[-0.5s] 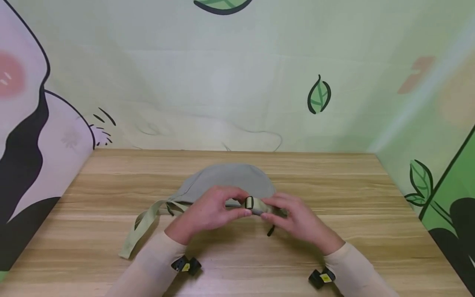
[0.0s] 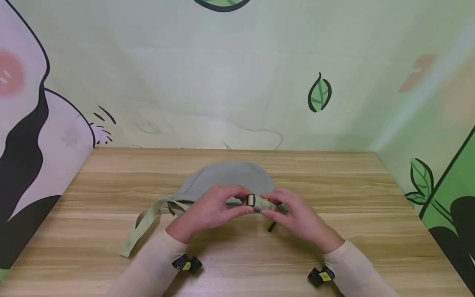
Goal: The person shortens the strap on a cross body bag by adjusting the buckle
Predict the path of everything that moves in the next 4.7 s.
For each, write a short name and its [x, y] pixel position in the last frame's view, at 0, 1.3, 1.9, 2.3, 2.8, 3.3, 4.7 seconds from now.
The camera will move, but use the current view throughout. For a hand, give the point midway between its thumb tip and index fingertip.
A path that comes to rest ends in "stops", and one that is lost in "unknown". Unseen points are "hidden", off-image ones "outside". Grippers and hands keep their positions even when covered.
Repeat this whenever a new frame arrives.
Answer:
left hand: [250, 201] [247, 203] [249, 204] [252, 205] [250, 206] [245, 205] [227, 208]

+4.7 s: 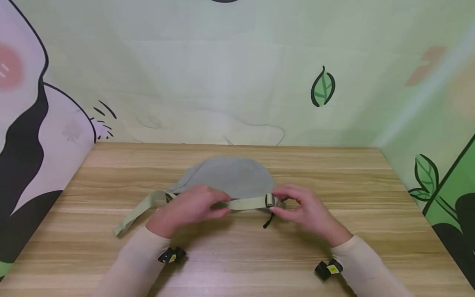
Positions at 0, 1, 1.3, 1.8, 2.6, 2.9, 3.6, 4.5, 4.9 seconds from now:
gray cross body bag with green strap: [226, 179] [225, 176] [226, 177] [232, 177] [245, 176] [247, 174] [247, 173] stops
left hand: [228, 205] [251, 203] [251, 202] [236, 198] [219, 193] [213, 191] [203, 189] [193, 192] [193, 190]
right hand: [266, 199] [262, 196] [254, 201] [271, 197] [290, 190] [295, 187] [310, 186] [329, 178] [329, 178]

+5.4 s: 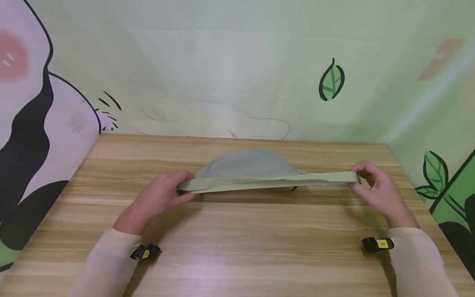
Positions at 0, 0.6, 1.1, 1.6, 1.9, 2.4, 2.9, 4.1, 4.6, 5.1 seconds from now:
left hand: [195, 186] [195, 184] [193, 187] [193, 188] [195, 189] [197, 190] [189, 189] [185, 194] [181, 185] [186, 182]
right hand: [338, 176] [333, 174] [335, 175] [336, 173] [332, 174] [323, 175] [320, 176] [327, 179] stops

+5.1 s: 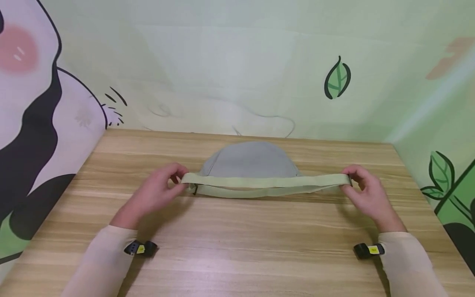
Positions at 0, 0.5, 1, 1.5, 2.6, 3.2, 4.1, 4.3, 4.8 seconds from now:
gray cross body bag with green strap: [250, 165] [252, 164] [256, 164] [260, 164] [260, 167] [255, 167] [258, 168] [259, 168] [250, 167]
left hand: [190, 179] [187, 186] [183, 182] [182, 181] [209, 197] [198, 196] [185, 184] [182, 182] [187, 180]
right hand: [330, 178] [333, 177] [339, 177] [342, 178] [332, 176] [344, 174] [346, 175] [346, 175] [344, 169]

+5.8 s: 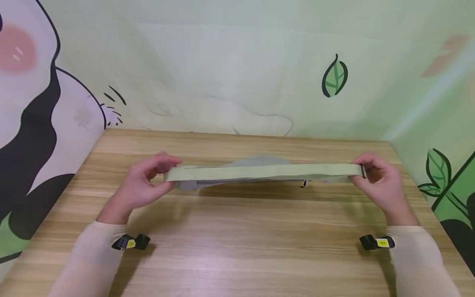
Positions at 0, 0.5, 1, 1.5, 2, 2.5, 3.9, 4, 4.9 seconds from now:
left hand: [180, 172] [181, 181] [187, 190] [187, 197] [186, 195] [193, 196] [181, 183] [182, 183] [185, 179]
right hand: [340, 169] [336, 173] [335, 174] [335, 176] [333, 177] [338, 176] [326, 179] [327, 181] [321, 182]

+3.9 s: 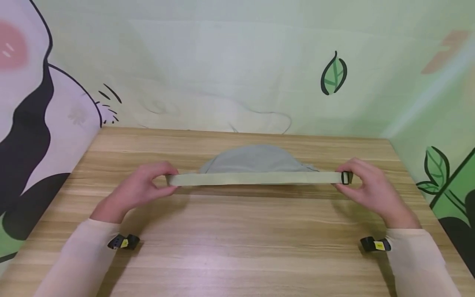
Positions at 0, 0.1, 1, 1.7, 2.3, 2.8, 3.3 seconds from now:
gray cross body bag with green strap: [257, 164] [257, 164] [251, 160] [248, 163] stops
left hand: [179, 182] [179, 182] [183, 179] [183, 188] [180, 191] [180, 192] [184, 191]
right hand: [325, 178] [325, 180] [320, 180] [315, 189] [313, 194] stops

